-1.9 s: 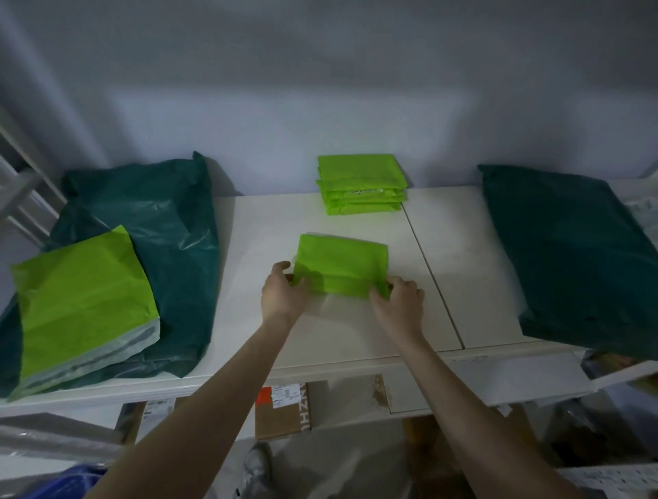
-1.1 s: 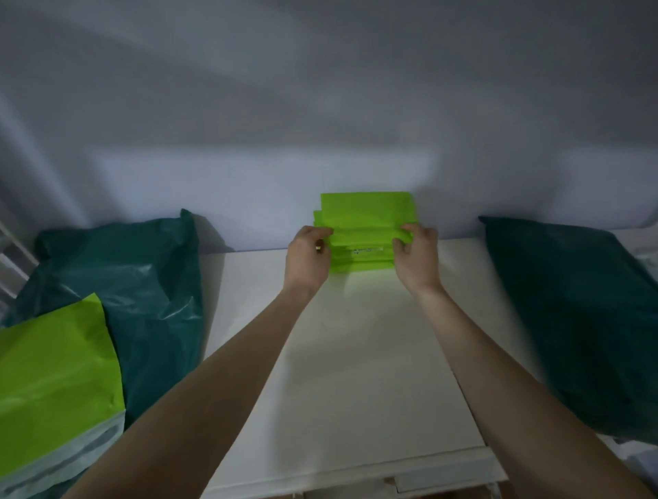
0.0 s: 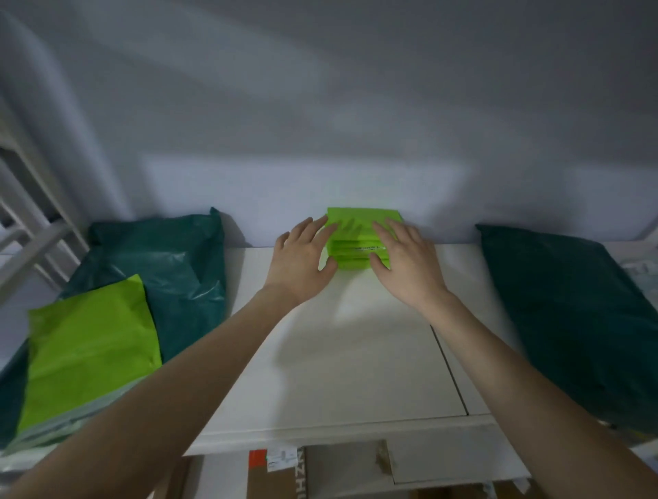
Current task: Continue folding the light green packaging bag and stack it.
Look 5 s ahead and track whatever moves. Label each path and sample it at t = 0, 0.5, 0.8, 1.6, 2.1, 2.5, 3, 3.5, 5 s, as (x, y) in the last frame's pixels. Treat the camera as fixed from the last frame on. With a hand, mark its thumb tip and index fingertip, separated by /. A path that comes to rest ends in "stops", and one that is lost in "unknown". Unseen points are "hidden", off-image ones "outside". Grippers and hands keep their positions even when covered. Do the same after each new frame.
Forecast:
light green packaging bag: (90, 352) (90, 352) (90, 352) (106, 354) (131, 337) (238, 333) (344, 342) (354, 354) (356, 361)
left hand: (332, 256)/(334, 221) (221, 270)/(227, 233) (142, 288)/(141, 249) (72, 345)/(43, 325) (95, 309)/(82, 283) (202, 301)/(201, 270) (317, 314)/(302, 288) (325, 326)/(315, 301) (352, 308)/(318, 281)
right hand: (372, 251)/(376, 220) (271, 273)/(275, 238) (183, 297)/(193, 261) (118, 332)/(148, 306) (151, 321)/(161, 314) (259, 307)/(272, 300) (361, 320)/(377, 308) (378, 331)/(399, 321) (353, 311)/(368, 279)

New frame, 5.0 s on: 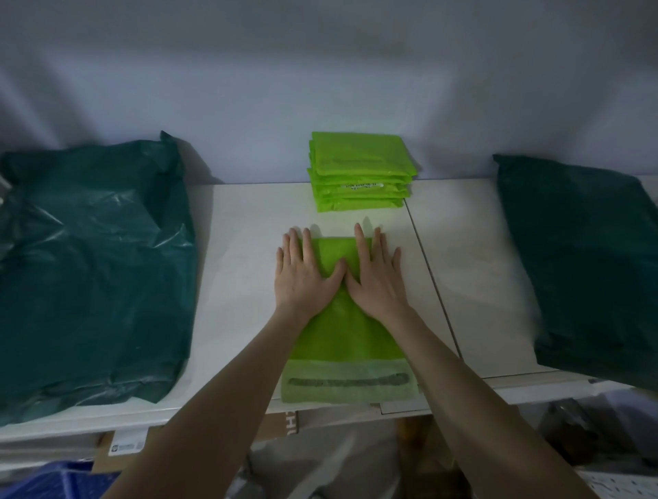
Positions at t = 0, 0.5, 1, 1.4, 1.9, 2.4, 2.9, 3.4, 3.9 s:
light green packaging bag: (344, 317) (341, 315) (326, 285) (326, 286) (325, 285) (323, 294) (324, 289) (326, 285) (321, 271)
left hand: (341, 259)/(301, 227) (329, 283)/(321, 250) (324, 288)/(315, 246) (326, 295)/(313, 242) (316, 335)/(314, 291) (263, 325)/(292, 294) (272, 323)/(285, 315) (278, 325)/(285, 308) (281, 292)/(279, 309)
right hand: (342, 262)/(361, 224) (357, 282)/(363, 250) (329, 283)/(336, 251) (343, 287)/(350, 242) (322, 335)/(327, 300) (366, 318)/(351, 291) (392, 334)/(366, 309) (391, 321)/(371, 302) (378, 318)/(372, 298)

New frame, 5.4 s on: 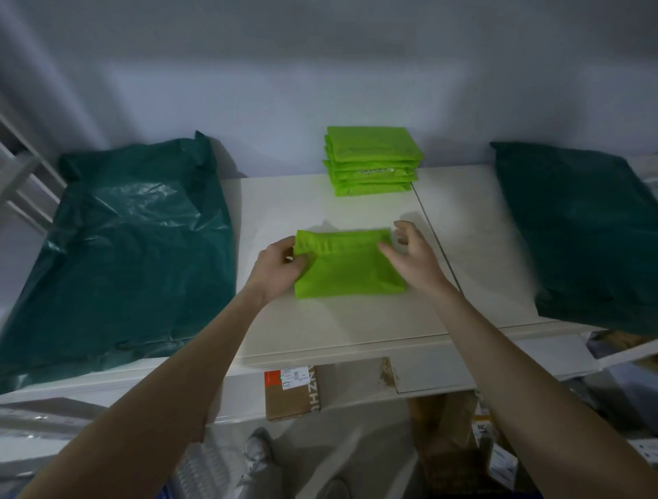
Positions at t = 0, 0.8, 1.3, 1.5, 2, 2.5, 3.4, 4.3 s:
light green packaging bag: (347, 263) (348, 270) (376, 218) (369, 223) (358, 245) stops
left hand: (305, 256)/(315, 248) (309, 239)/(303, 217) (332, 227)/(312, 225) (326, 239)/(317, 226) (314, 249)/(301, 226) (345, 243)/(340, 219) (302, 267)/(311, 239) (335, 278)/(332, 248)
right hand: (377, 244)/(391, 225) (355, 246)/(360, 241) (370, 238)/(379, 221) (369, 236)/(373, 229) (405, 254)/(411, 239) (354, 241)/(362, 225) (336, 264)/(334, 251) (343, 279)/(351, 266)

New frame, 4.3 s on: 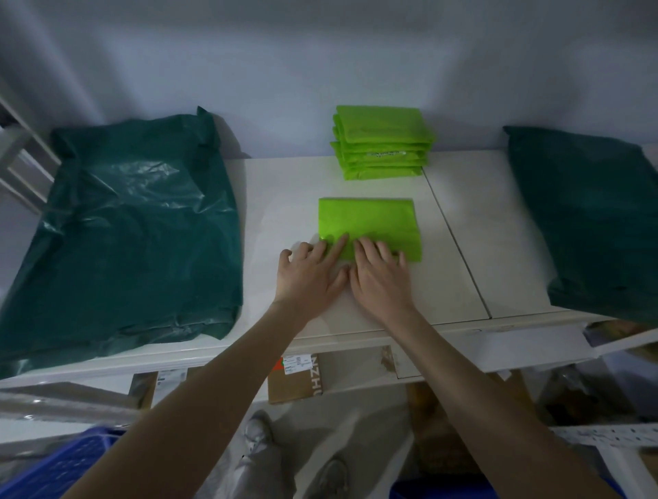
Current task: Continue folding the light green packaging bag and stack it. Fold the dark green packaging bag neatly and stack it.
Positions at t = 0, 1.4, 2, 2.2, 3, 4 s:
light green packaging bag: (369, 228) (375, 231) (390, 159) (392, 117) (385, 108) (362, 100)
left hand: (347, 264)/(342, 233) (335, 246)/(319, 226) (339, 191)/(346, 174) (346, 146)/(349, 126) (362, 146)/(351, 121) (223, 190)/(207, 151)
right hand: (354, 266)/(361, 252) (408, 254)/(420, 234) (424, 190)/(423, 178) (419, 148)/(422, 137) (404, 146)/(415, 117) (271, 196)/(290, 167)

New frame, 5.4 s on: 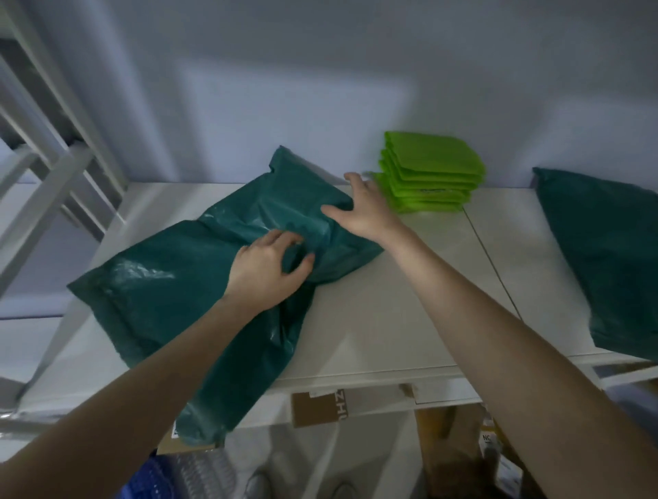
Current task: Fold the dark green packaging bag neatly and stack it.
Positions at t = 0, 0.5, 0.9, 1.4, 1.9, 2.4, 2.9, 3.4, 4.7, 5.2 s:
large dark green packaging bag: (231, 283) (243, 241) (298, 263) (299, 264) (309, 175) (326, 176) (321, 177) (309, 238) (298, 252) (306, 247)
left hand: (311, 253)/(302, 237) (316, 213)/(287, 217) (317, 242)/(319, 243) (226, 239)/(218, 246) (189, 113)/(201, 125) (184, 62)/(187, 34) (144, 91)/(137, 19) (218, 196)/(197, 169) (227, 274)/(206, 271) (225, 279)/(223, 299)
right hand: (322, 210)/(345, 182) (307, 237)/(320, 228) (380, 210)/(387, 231) (349, 212)/(355, 215) (420, 151)/(419, 164) (462, 114)/(471, 105) (446, 121)/(459, 87) (368, 187)/(384, 169) (389, 264)/(393, 260) (401, 282)/(399, 286)

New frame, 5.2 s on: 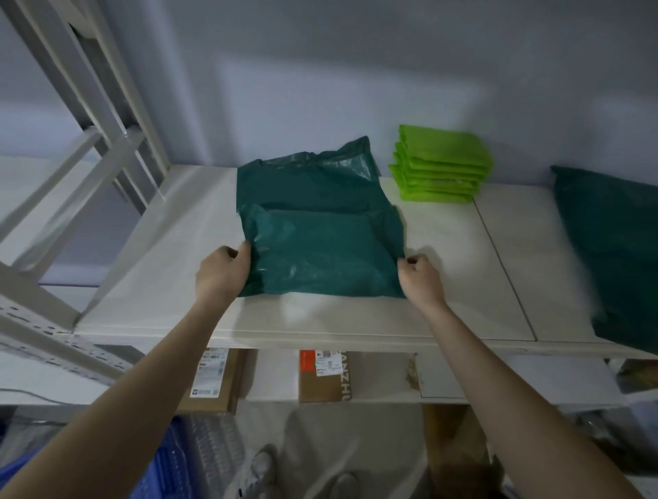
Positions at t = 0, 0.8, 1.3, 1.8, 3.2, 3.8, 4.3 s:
large dark green packaging bag: (319, 226) (319, 244) (308, 249) (319, 251) (318, 246) (318, 241) (322, 235)
left hand: (244, 242)/(241, 262) (233, 252)/(234, 260) (226, 226)/(226, 210) (277, 196)/(272, 188) (263, 123)/(266, 134) (242, 112)/(237, 119) (247, 101)/(240, 111)
right hand: (402, 258)/(401, 265) (412, 285)/(410, 296) (400, 264)/(402, 256) (369, 216)/(376, 207) (382, 145)/(383, 157) (401, 121)/(396, 142) (409, 108)/(409, 134)

